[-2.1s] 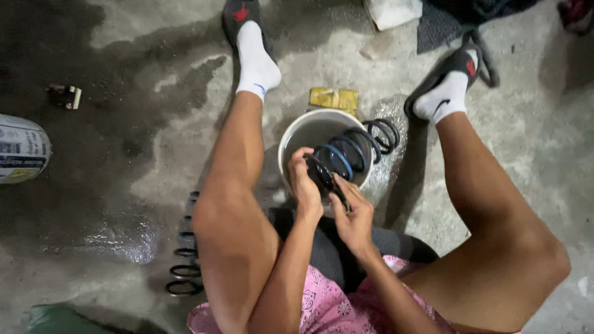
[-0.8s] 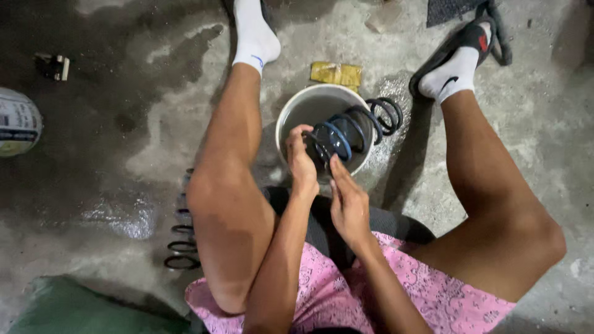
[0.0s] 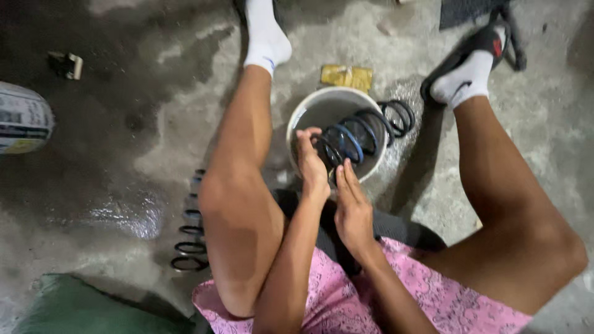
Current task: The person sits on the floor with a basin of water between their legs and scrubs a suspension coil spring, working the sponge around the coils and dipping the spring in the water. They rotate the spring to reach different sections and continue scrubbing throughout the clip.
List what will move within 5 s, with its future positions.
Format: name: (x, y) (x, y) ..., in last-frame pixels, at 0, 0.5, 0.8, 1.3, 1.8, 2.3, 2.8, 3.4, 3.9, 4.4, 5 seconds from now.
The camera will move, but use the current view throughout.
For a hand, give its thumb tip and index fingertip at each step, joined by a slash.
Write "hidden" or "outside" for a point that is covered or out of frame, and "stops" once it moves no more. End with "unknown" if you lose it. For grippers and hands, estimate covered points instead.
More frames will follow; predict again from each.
black and blue coil spring: (362, 135) (360, 134) (362, 129) (362, 128) (360, 129) (362, 129) (363, 124) (360, 123) (359, 127) (362, 122) (353, 132)
left hand: (300, 134)/(320, 134) (297, 133)/(317, 133) (295, 133)/(315, 132) (297, 135)/(316, 137) (297, 134)/(315, 134) (297, 131)/(304, 120) (302, 132)/(310, 124) (300, 129)/(306, 110) (295, 123)/(310, 109) (297, 123)/(319, 116) (299, 124)/(311, 115)
right hand: (344, 194)/(340, 163) (338, 192)/(337, 162) (321, 174)/(326, 141) (312, 192)/(329, 146) (307, 216)/(332, 167) (306, 163)/(315, 125) (305, 170)/(317, 127) (320, 162)/(323, 134) (345, 183)/(343, 159) (321, 155)/(306, 125) (324, 105)/(304, 104)

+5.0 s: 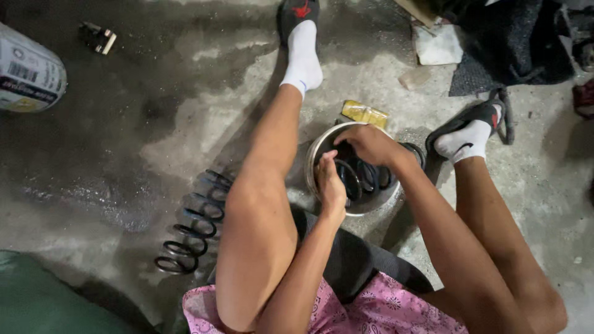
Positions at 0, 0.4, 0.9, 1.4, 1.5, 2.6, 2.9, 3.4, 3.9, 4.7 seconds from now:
black and blue coil spring: (373, 173) (376, 174) (384, 164) (383, 169) (383, 168) (380, 168) (381, 168) (379, 168) (383, 167) (384, 166)
small dark scrubbing pad: hidden hidden hidden hidden hidden (356, 186) (356, 191) (358, 198) hidden hidden
left hand: (327, 156)/(336, 150) (328, 158)/(328, 150) (328, 159)/(331, 150) (326, 157)/(338, 152) (324, 156)/(344, 154) (325, 161)/(331, 153) (326, 161)/(332, 150) (327, 163)/(330, 153) (344, 163)/(340, 162) (333, 159)/(337, 150)
right hand: (353, 145)/(335, 140) (341, 145)/(331, 146) (354, 182)/(351, 160) (353, 203)/(349, 171) (348, 190)/(340, 157) (348, 217)/(358, 187) (343, 205)/(346, 168) (358, 220)/(369, 189) (339, 167)/(337, 156) (346, 186)/(348, 160)

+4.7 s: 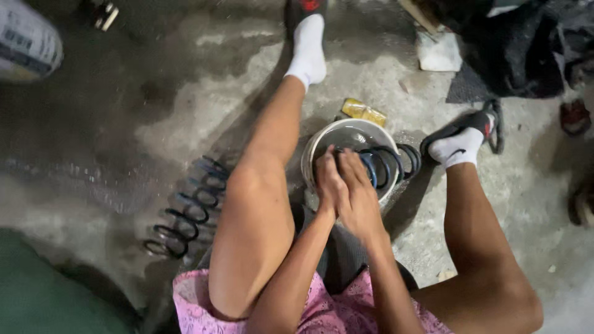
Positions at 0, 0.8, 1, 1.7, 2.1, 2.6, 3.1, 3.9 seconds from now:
small dark scrubbing pad: hidden hidden hidden (352, 187) (352, 188) (343, 170) hidden hidden
left hand: (327, 156)/(332, 148) (325, 152)/(340, 151) (323, 155)/(331, 149) (332, 153)/(336, 153) (335, 156)/(338, 154) (318, 153)/(326, 147) stops
right hand: (340, 181)/(343, 156) (336, 169)/(335, 154) (341, 213)/(354, 185) (360, 195)/(364, 187) (360, 180)/(362, 170) (347, 178)/(346, 157) (345, 194)/(348, 159) (336, 184)/(329, 149)

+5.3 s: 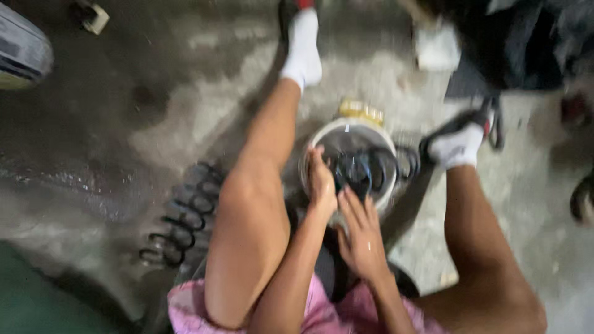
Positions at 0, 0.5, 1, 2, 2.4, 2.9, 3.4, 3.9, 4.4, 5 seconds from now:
small dark scrubbing pad: hidden (355, 183) (345, 190) (346, 182) (347, 189) (335, 170) (346, 186) (343, 172) (347, 181) (352, 191)
left hand: (310, 151)/(316, 143) (311, 148)/(327, 148) (312, 150)/(329, 147) (316, 151)/(330, 147) (316, 153)/(329, 148) (315, 149)/(329, 148) (316, 146)/(329, 146) (318, 147)/(322, 144) (316, 150)/(327, 148) (320, 148)/(324, 144)
right hand: (341, 228)/(341, 195) (340, 218)/(358, 195) (351, 199)/(353, 185) (350, 195)/(357, 176) (351, 190)/(357, 179) (338, 160)/(337, 154) (355, 198)/(356, 172) (352, 198)/(347, 169) (341, 173)/(336, 151) (337, 233)/(343, 198)

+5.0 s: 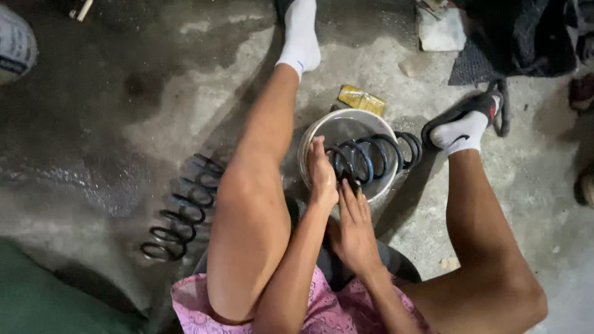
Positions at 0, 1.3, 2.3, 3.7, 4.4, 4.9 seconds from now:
small dark scrubbing pad: (350, 184) (346, 139) (354, 183) (349, 187) (339, 163) (339, 165)
left hand: (317, 138)/(322, 134) (313, 138)/(325, 131) (323, 141)/(335, 133) (318, 143)/(328, 132) (321, 146)/(325, 131) (320, 149)/(325, 136)
right hand: (335, 225)/(341, 191) (355, 152)/(346, 139) (353, 174)/(358, 170) (356, 177)/(361, 181) (343, 154)/(348, 154) (341, 154)/(350, 157)

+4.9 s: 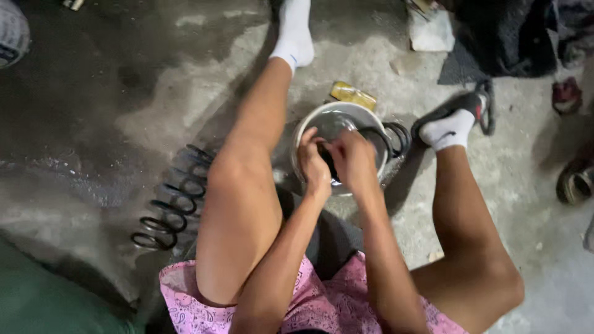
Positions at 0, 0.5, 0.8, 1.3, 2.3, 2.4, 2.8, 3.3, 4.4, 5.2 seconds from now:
small dark scrubbing pad: (328, 158) (336, 175) (339, 181) (329, 160) (321, 148) (320, 147) (339, 184) (338, 178) (324, 152) (342, 180)
right hand: (329, 147)/(338, 150) (341, 168)/(346, 170) (344, 176)/(349, 180) (333, 154)/(342, 156) (321, 133)/(324, 130) (322, 134)/(325, 132) (345, 176)/(351, 181) (343, 169)/(349, 173) (328, 140)/(332, 140) (347, 176)/(355, 180)

